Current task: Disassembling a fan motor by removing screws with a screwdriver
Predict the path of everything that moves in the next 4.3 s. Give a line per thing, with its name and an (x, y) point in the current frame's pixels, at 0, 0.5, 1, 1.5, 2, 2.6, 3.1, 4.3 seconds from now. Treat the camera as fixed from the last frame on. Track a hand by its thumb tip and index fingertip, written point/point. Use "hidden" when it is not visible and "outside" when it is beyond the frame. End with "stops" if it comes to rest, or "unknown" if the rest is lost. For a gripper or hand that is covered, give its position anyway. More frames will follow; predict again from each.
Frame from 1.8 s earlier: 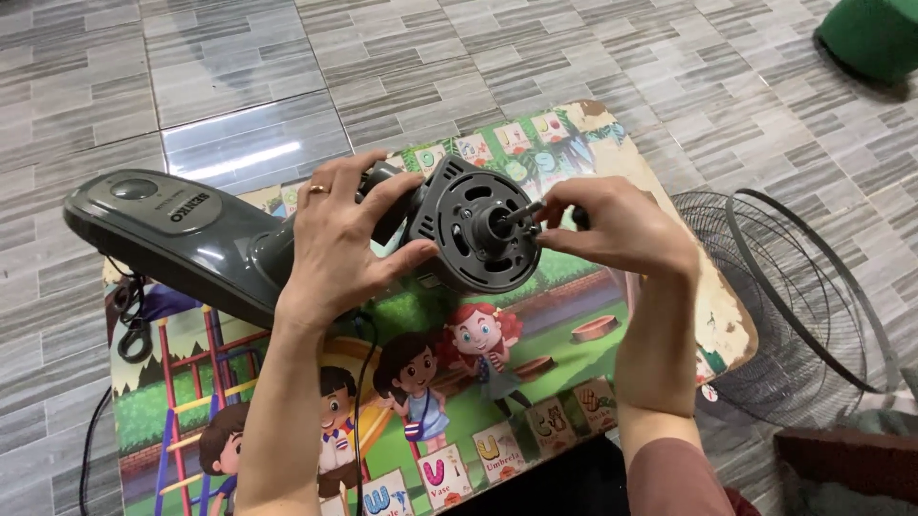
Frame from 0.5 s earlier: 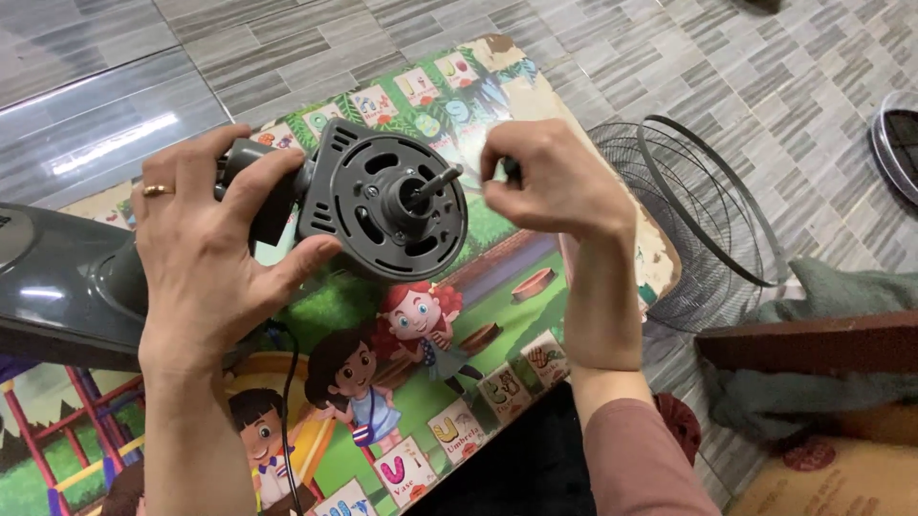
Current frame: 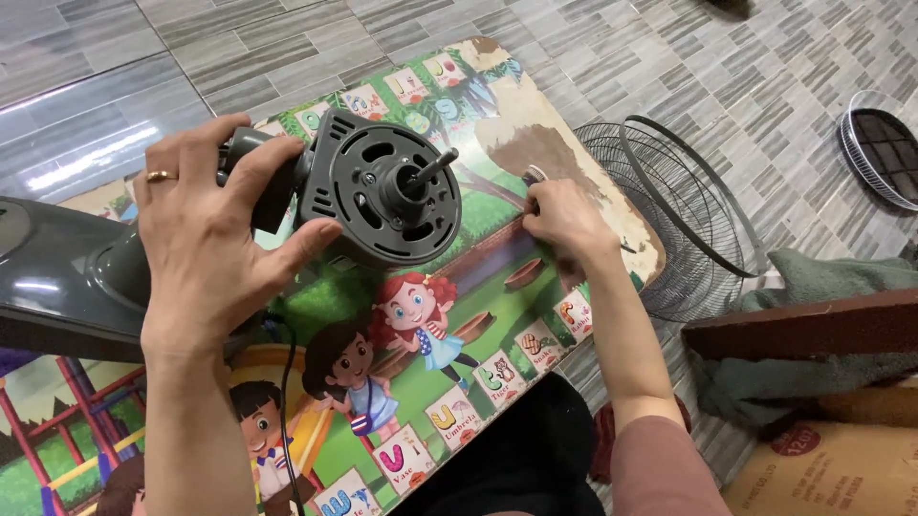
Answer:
black-handled screwdriver: (532, 206) (536, 214) (593, 220) (465, 200) (467, 193) (459, 200) (451, 181) (397, 189)
gray Senko fan body with motor: (132, 265) (137, 267) (108, 280) (106, 286) (104, 288) (111, 288) (137, 266) (144, 264)
right hand: (537, 221)/(533, 215) (547, 203)/(545, 197) (742, 178)/(688, 194) (519, 150)/(513, 153) (527, 140)/(519, 136) (516, 147)/(509, 146) (459, 126)/(491, 143) (481, 126)/(469, 151)

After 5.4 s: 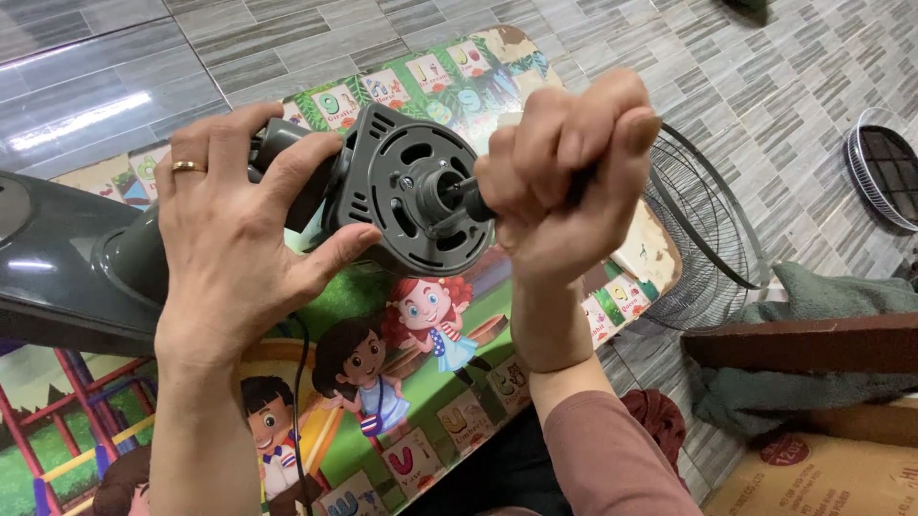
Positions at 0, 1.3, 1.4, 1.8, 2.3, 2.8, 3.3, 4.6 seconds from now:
black-handled screwdriver: (485, 198) (488, 193) (491, 191) (460, 218) (451, 222) (458, 228) (454, 210) (516, 186)
gray Senko fan body with motor: (143, 255) (107, 278) (107, 277) (98, 287) (99, 279) (100, 276) (104, 286) (120, 284)
left hand: (388, 227)/(335, 140) (369, 228)/(310, 132) (366, 228)/(311, 129) (363, 229)/(306, 135) (362, 228)/(306, 132) (364, 231)/(304, 134) (363, 233)/(298, 149) (370, 237)/(309, 157)
right hand: (642, 133)/(579, 162) (498, 163)/(551, 138) (500, 163)/(551, 130) (532, 187)/(565, 174) (650, 97)/(575, 194) (605, 124)/(586, 199) (554, 172)/(515, 135) (553, 123)/(598, 101)

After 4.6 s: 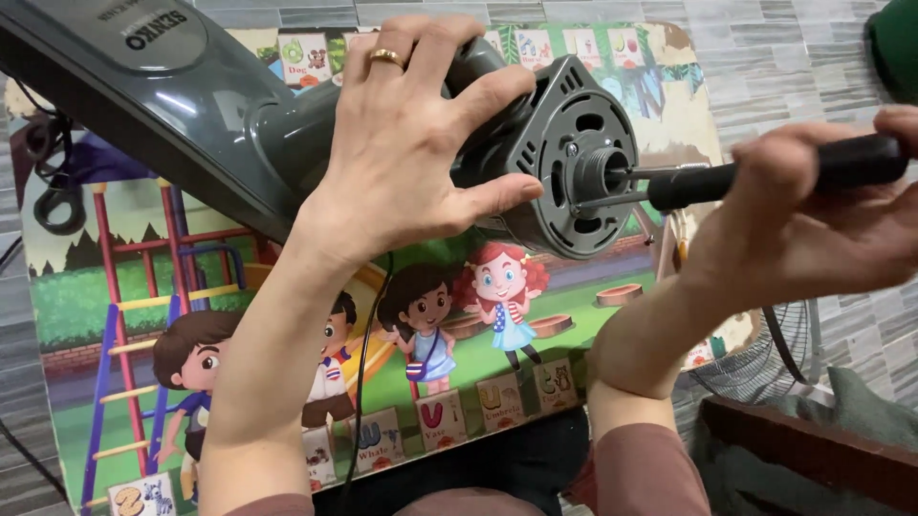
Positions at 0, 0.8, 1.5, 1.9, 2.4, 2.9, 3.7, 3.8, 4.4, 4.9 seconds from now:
black-handled screwdriver: (717, 182) (728, 189) (716, 201) (696, 222) (726, 185) (701, 196) (716, 208) (718, 211) (717, 195) (783, 188)
right hand: (794, 130)/(892, 120) (807, 148)/(836, 136) (791, 193)/(818, 165) (852, 247)/(846, 270) (912, 170)/(842, 161) outside/(870, 216) outside/(835, 270) outside/(841, 272) outside/(793, 218) outside/(729, 198)

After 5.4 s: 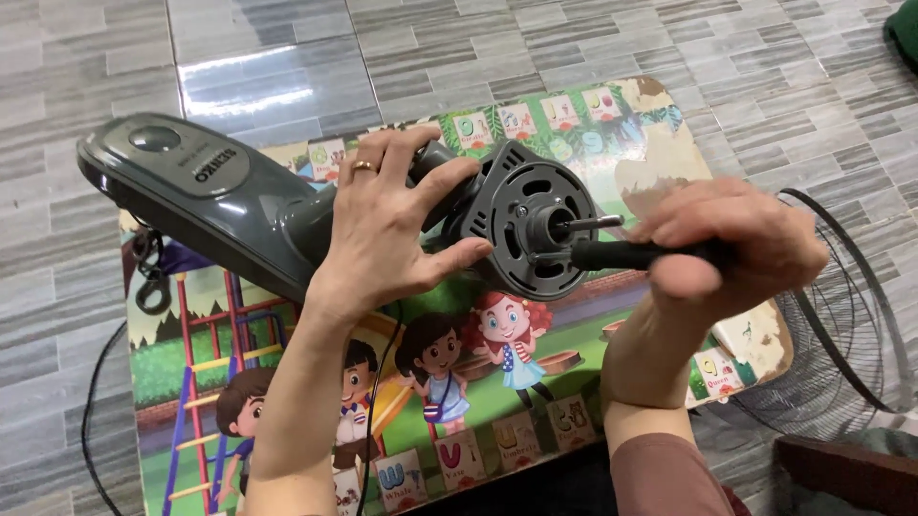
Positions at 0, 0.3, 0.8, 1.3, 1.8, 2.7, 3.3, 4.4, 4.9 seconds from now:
black-handled screwdriver: (624, 255) (606, 253) (609, 221) (642, 196) (636, 219) (616, 207) (615, 217) (617, 220) (613, 186)
gray Senko fan body with motor: (316, 224) (313, 222) (330, 214) (331, 212) (328, 220) (311, 220) stops
left hand: (491, 240)/(472, 161) (489, 237)/(466, 158) (501, 241)/(483, 158) (503, 225)/(480, 144) (505, 227)/(482, 144) (493, 229)/(474, 145) (489, 229)/(470, 145) stops
right hand: (664, 294)/(677, 241) (630, 298)/(660, 214) (756, 195)/(676, 232) (623, 164)/(674, 132) (616, 240)/(696, 202) (630, 178)/(702, 146) (639, 220)/(673, 182) (610, 233)/(632, 191) (601, 167)/(639, 110)

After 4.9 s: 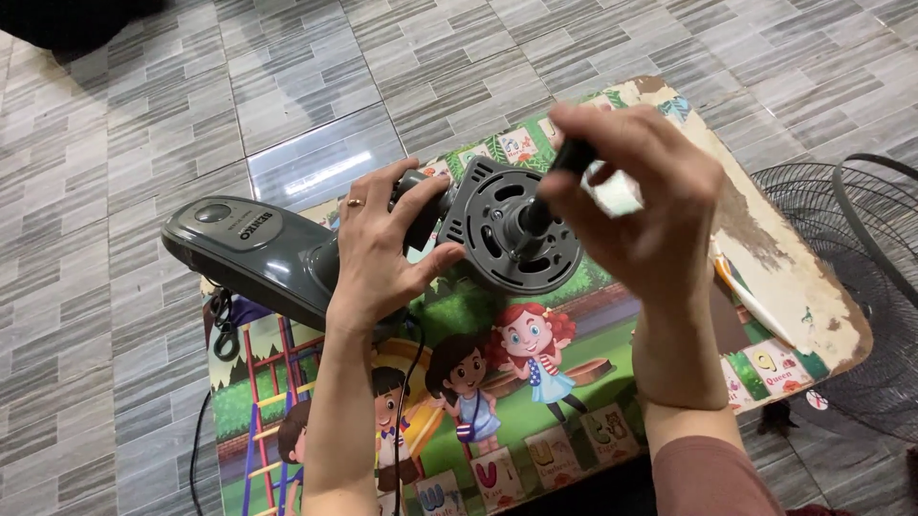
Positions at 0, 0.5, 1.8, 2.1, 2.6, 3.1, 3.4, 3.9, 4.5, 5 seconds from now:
black-handled screwdriver: (549, 193) (565, 219) (575, 216) (566, 206) (562, 211) (560, 217) (564, 209) (575, 200) (558, 208) (569, 197)
gray Senko fan body with motor: (327, 264) (329, 263) (339, 265) (347, 260) (347, 260) (347, 260) (347, 260) (347, 260) (347, 260) (330, 269)
left hand: (473, 250)/(448, 180) (479, 256)/(453, 183) (540, 243)/(557, 217) (543, 248)/(560, 217) (554, 260)/(531, 228) (546, 251)/(562, 232) (552, 242)/(561, 218) (561, 251)/(555, 222) (565, 263)/(539, 230) (536, 276)/(508, 207)
right hand: (536, 178)/(554, 122) (565, 235)/(605, 142) (559, 222)/(607, 172) (544, 220)/(584, 160) (554, 235)/(569, 173) (579, 250)/(569, 162) (564, 249)/(592, 131) (545, 220)/(566, 172) (544, 223)/(552, 158) (549, 204)/(594, 123)

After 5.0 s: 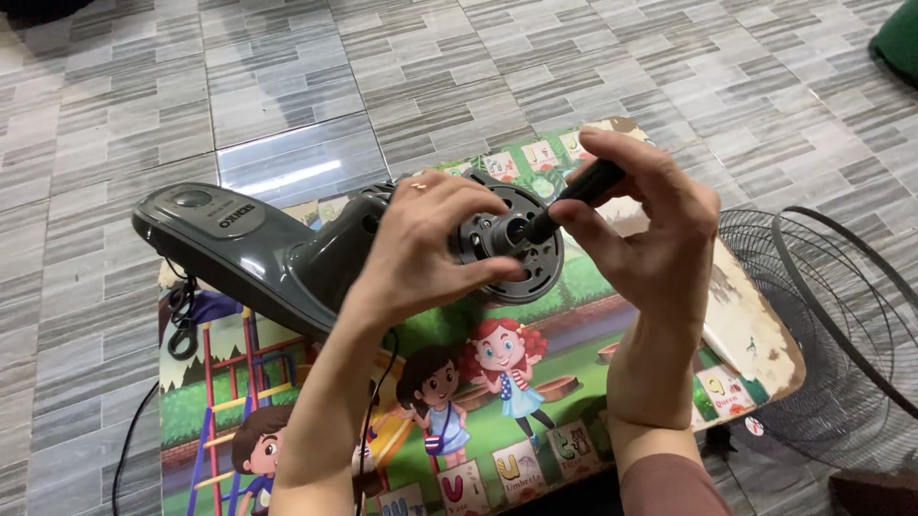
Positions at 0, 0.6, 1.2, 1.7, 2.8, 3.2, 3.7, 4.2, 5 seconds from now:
black-handled screwdriver: (564, 205) (557, 211) (557, 225) (542, 226) (555, 219) (540, 219) (543, 215) (545, 202) (538, 206)
left hand: (527, 279)/(503, 214) (479, 289)/(471, 206) (485, 287)/(478, 216) (512, 253)/(533, 218) (465, 260)/(468, 210) (511, 263)/(510, 204) (516, 251)/(523, 230) (497, 252)/(499, 237) (502, 268)/(489, 264)
right hand: (544, 211)/(590, 140) (555, 207)/(582, 153) (580, 242)/(603, 182) (564, 232)/(570, 175) (567, 210)/(593, 165) (570, 224)/(585, 167) (553, 213)/(573, 156) (552, 190)/(572, 133) (546, 199)/(576, 140)

